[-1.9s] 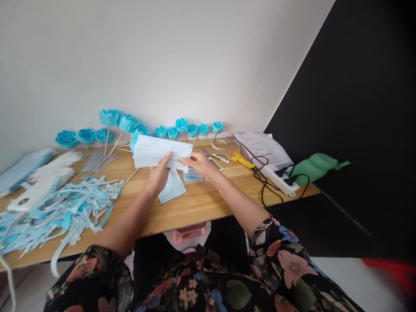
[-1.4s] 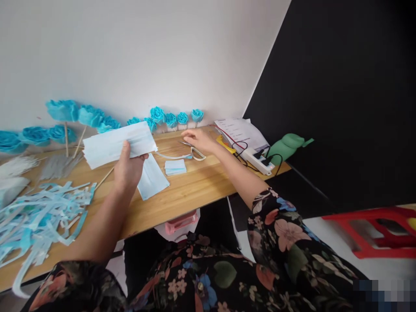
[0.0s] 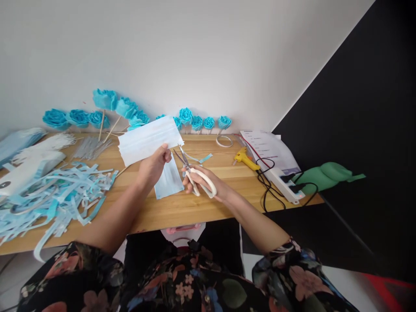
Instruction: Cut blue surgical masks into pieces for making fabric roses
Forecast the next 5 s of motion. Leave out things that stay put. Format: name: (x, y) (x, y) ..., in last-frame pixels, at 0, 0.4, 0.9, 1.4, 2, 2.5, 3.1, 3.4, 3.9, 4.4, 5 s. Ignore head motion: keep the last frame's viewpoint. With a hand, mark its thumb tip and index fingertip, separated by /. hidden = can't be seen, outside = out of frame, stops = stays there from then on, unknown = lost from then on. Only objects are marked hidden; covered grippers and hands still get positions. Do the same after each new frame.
pale blue pleated surgical mask: (150, 140) (150, 141) (152, 142) (154, 143) (154, 144) (154, 143) (152, 144) (156, 146) stops
white-handled scissors: (192, 173) (188, 162) (189, 160) (192, 161) (191, 160) (192, 161) (190, 161) (193, 160) stops
left hand: (168, 143)/(165, 155) (169, 144)/(166, 160) (170, 146)/(168, 163) (172, 148)/(169, 164) (172, 147)/(170, 163) (173, 146)/(169, 162) (171, 145)/(168, 159) (175, 148)/(170, 162) stops
right hand: (187, 173)/(182, 173) (178, 165)/(181, 158) (182, 163)/(182, 157) (184, 164)/(183, 158) (186, 162)/(182, 159) (185, 162)/(181, 159) (185, 163)/(181, 160) (187, 162)/(183, 159) (188, 160)/(185, 159) (189, 161)/(186, 164) (191, 161)/(186, 161)

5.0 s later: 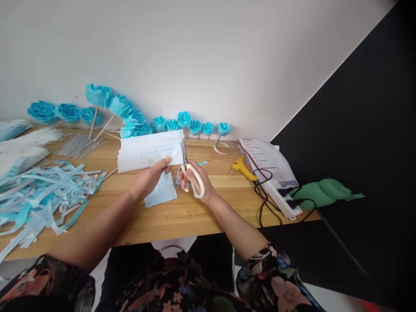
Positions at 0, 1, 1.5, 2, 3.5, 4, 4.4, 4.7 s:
pale blue pleated surgical mask: (151, 151) (156, 154) (157, 153) hidden (159, 155) (147, 149) (135, 144) (154, 151)
white-handled scissors: (188, 170) (193, 169) (192, 168) (191, 169) (197, 167) (187, 171) (216, 163) (220, 175)
right hand: (185, 170)/(180, 168) (185, 166)/(182, 165) (184, 166)/(185, 171) (180, 168)/(186, 173) (188, 163)/(187, 166) (183, 167)/(175, 165) (212, 168)/(213, 158) (219, 171)/(219, 165)

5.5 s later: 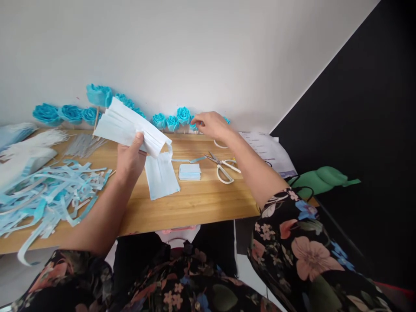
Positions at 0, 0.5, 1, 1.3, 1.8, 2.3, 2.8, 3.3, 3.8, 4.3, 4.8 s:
pale blue pleated surgical mask: (131, 127) (128, 125) (121, 124) (157, 145) (164, 145) (156, 144) (159, 147) (165, 149) (164, 155) (165, 162) (159, 155)
left hand: (145, 132)/(144, 121) (138, 128)/(137, 116) (131, 128)/(123, 125) (159, 148)/(154, 147) (155, 141)/(154, 145) (140, 135)/(140, 141) (146, 137)/(146, 144) (152, 140)/(152, 147) (155, 143)/(156, 143) (154, 142)/(155, 148) (146, 138)/(150, 141)
right hand: (198, 128)/(189, 127) (176, 144)/(177, 148) unknown

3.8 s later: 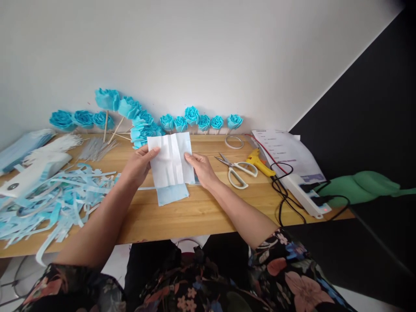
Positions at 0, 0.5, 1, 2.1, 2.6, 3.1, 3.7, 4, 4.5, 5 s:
pale blue pleated surgical mask: (171, 159) (172, 167) (165, 160) (166, 151) (168, 153) (169, 151) (170, 154) (170, 157) (173, 159) (172, 162)
left hand: (161, 147)/(163, 147) (160, 146)/(162, 152) (152, 142)/(156, 145) (153, 143)/(154, 151) (155, 143)/(156, 150) (158, 144)/(157, 151) (162, 146)/(163, 147) (167, 149)/(165, 150) (168, 152)/(170, 150) (174, 158)/(173, 154)
right hand: (185, 153)/(190, 165) (190, 150)/(198, 164) (179, 159)/(189, 170) (178, 158)/(183, 170) (185, 152)/(192, 165) (180, 157)/(182, 163) (182, 156)/(183, 165) (182, 155)/(180, 157) (183, 155)/(188, 165) (181, 155)/(191, 168)

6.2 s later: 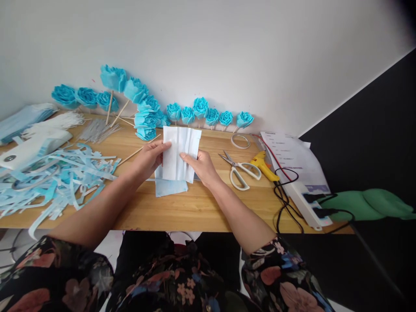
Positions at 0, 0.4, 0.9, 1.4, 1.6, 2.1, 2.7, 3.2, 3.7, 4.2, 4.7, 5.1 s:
pale blue pleated surgical mask: (179, 153) (182, 151) (186, 152) (192, 148) (196, 144) (202, 141) (175, 144) (163, 133) (153, 129) (159, 134) (155, 131) (152, 128)
right hand: (180, 153)/(182, 158) (182, 151)/(182, 156) (181, 151)/(181, 154) (186, 147)/(188, 148) (194, 141)/(195, 141) (200, 137)/(198, 138) (186, 148)/(178, 148) (179, 156)/(176, 153) (176, 159)/(177, 150) (178, 156)/(179, 160) stops

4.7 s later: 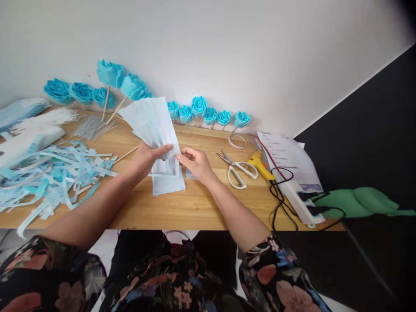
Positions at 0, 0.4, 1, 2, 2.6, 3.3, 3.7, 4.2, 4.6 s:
pale blue pleated surgical mask: (153, 128) (150, 125) (142, 124) (144, 122) (145, 123) (142, 120) (144, 121) (141, 117) (131, 111)
white-handled scissors: (235, 169) (235, 169) (235, 169) (234, 167) (197, 180) (198, 180) (189, 169) (192, 165) (190, 170)
left hand: (175, 146)/(168, 146) (172, 144)/(166, 144) (172, 147)/(166, 148) (171, 145)/(164, 143) (168, 139)/(161, 146) (166, 136)/(161, 150) (172, 140)/(166, 153) (169, 136)/(163, 150) (163, 135)/(158, 149)
right hand: (175, 155)/(178, 159) (176, 155)/(177, 159) (181, 151)/(179, 152) (230, 168)/(232, 158) (191, 179)/(184, 176) (190, 178)/(183, 177) (179, 168)/(175, 166) (189, 161)/(178, 161) (188, 169)/(175, 167)

